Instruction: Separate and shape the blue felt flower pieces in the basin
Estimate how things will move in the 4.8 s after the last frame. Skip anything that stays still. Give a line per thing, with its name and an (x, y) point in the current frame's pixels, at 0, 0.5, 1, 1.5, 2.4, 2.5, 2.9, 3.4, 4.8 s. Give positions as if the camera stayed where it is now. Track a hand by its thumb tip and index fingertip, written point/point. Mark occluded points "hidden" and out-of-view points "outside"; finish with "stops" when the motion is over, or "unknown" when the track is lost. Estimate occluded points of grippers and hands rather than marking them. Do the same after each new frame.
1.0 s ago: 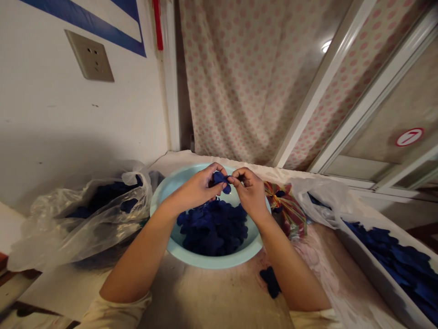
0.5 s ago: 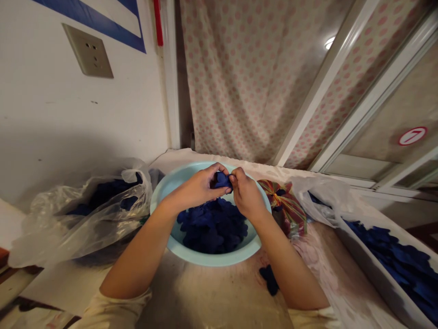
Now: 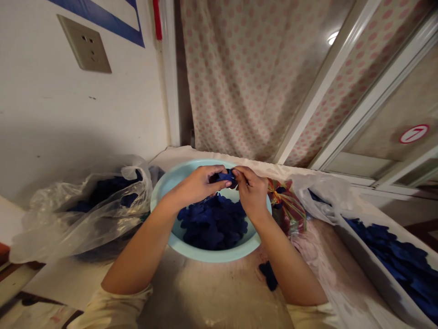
stack of blue felt flowers: (225, 177) (226, 175) (225, 175) (224, 177) (220, 169) (212, 159) (220, 173) stops
left hand: (232, 183)/(228, 184) (231, 181)/(225, 186) (229, 182)/(227, 185) (226, 182)/(222, 188) (225, 171)/(226, 171) (218, 163)/(218, 161) (223, 179)/(223, 183) (228, 179)/(228, 173) (227, 171)/(226, 177)
right hand: (237, 173)/(230, 174) (235, 172)/(234, 183) (236, 173)/(236, 177) (234, 174)/(229, 174) (221, 185)/(222, 183) (215, 190)/(217, 188) (226, 177)/(232, 171) (231, 174)/(226, 177) (227, 176)/(229, 172)

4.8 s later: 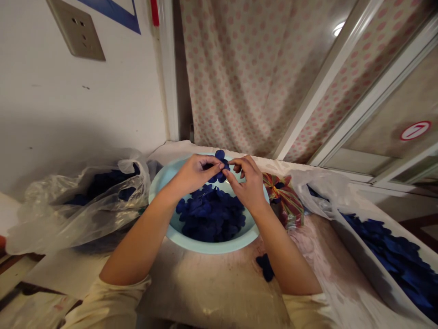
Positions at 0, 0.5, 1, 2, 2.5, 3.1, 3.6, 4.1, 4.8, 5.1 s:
left hand: (226, 165)/(225, 171) (217, 164)/(218, 170) (224, 177)/(225, 183) (227, 178)/(227, 185) (222, 169)/(228, 156) (223, 170)/(229, 157) (230, 175)/(229, 170) (227, 171)/(224, 168) (228, 175)/(224, 169) (227, 175)/(223, 169)
right hand: (226, 171)/(228, 167) (218, 178)/(217, 176) (229, 169)/(224, 160) (232, 171)/(227, 171) (229, 169)/(230, 167) (228, 168)/(227, 167) (233, 166)/(236, 180) (244, 158)/(243, 159) (237, 162)/(235, 173) (240, 161)/(238, 174)

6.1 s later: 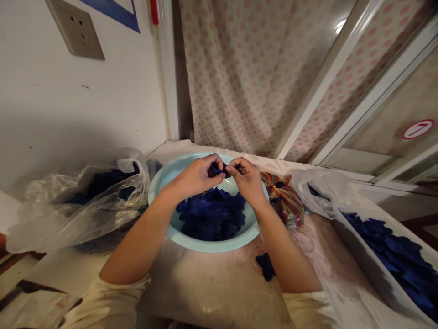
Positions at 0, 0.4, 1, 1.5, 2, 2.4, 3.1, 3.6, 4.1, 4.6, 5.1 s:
stack of blue felt flowers: (218, 169) (218, 169) (223, 171) (226, 172) (215, 167) (217, 173) (224, 167) (225, 168) (227, 170) (221, 163) (220, 161)
blue felt flower: hidden hidden hidden hidden (244, 171) (232, 169) hidden hidden hidden hidden hidden
left hand: (224, 176)/(222, 171) (224, 174)/(222, 170) (228, 176)/(230, 172) (230, 179)/(231, 174) (222, 175)/(220, 174) (225, 180)/(223, 182) (228, 173)/(229, 165) (227, 175)/(227, 172) (231, 177)/(228, 174) (229, 170)/(220, 166) (224, 170)/(221, 154)
right hand: (226, 166)/(230, 171) (228, 166)/(228, 175) (236, 165)/(235, 174) (242, 165)/(241, 172) (255, 160)/(247, 171) (235, 160)/(233, 166) (230, 163)/(230, 177) (235, 160)/(232, 173) (239, 159)/(235, 168) (233, 162)/(236, 155) (228, 169)/(225, 166)

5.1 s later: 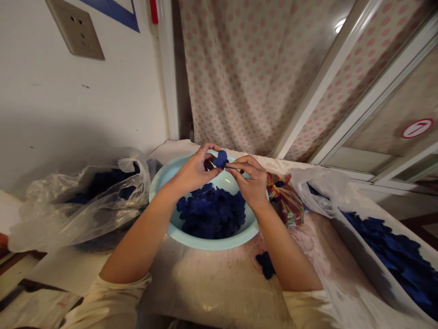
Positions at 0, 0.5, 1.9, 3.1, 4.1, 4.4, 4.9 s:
stack of blue felt flowers: (220, 160) (222, 163) (220, 160) (226, 167) (247, 152) (241, 159) (230, 164)
blue felt flower: hidden hidden hidden hidden (219, 160) (217, 171) hidden
left hand: (224, 169)/(221, 153) (221, 168)/(221, 158) (224, 167)/(224, 149) (232, 172)/(226, 146) (221, 167)/(212, 153) (215, 165)/(214, 156) (226, 160)/(230, 165)
right hand: (228, 168)/(225, 166) (220, 175)/(221, 177) (219, 174)/(221, 162) (233, 165)/(232, 176) (253, 152)/(252, 162) (249, 153)/(246, 162) (239, 159)/(236, 172)

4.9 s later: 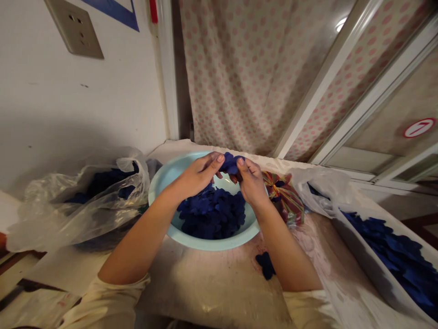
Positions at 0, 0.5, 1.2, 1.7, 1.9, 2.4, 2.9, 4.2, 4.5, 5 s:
stack of blue felt flowers: (229, 164) (222, 161) (221, 157) (224, 163) (217, 160) (215, 158) (226, 162) (223, 167) (225, 167) (229, 171)
left hand: (226, 159)/(230, 165) (224, 160)/(217, 162) (221, 158)/(214, 158) (223, 165)/(223, 163) (220, 162)/(220, 161) (217, 163)/(211, 162) (222, 159)/(213, 156) (225, 164)/(221, 177) (227, 166)/(222, 177) (230, 173)/(226, 183)
right hand: (239, 159)/(236, 172) (245, 157)/(242, 177) (232, 161)/(237, 165) (228, 165)/(232, 170) (225, 167)/(235, 175) (230, 163)/(231, 151) (228, 165)/(233, 170) (229, 164)/(231, 168) (231, 163)/(229, 174) (245, 155)/(239, 161)

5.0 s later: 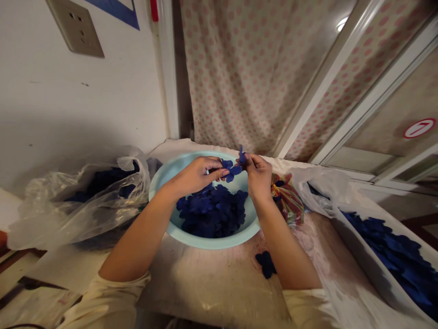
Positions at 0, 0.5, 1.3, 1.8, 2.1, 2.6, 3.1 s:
stack of blue felt flowers: (229, 170) (225, 166) (227, 166) (224, 169) (225, 169) (222, 169) (216, 172)
blue felt flower: hidden hidden hidden (251, 152) (241, 155) hidden hidden
left hand: (230, 173)/(226, 182) (226, 168)/(221, 177) (226, 169)/(223, 177) (226, 169)/(223, 177) (227, 171)/(225, 177) (222, 175)/(222, 179) (221, 175)/(228, 176)
right hand: (245, 154)/(240, 160) (242, 156)/(232, 158) (233, 160)/(235, 172) (255, 153)/(251, 164) (247, 153)/(247, 166) (227, 166)/(223, 161) (220, 171)/(225, 179)

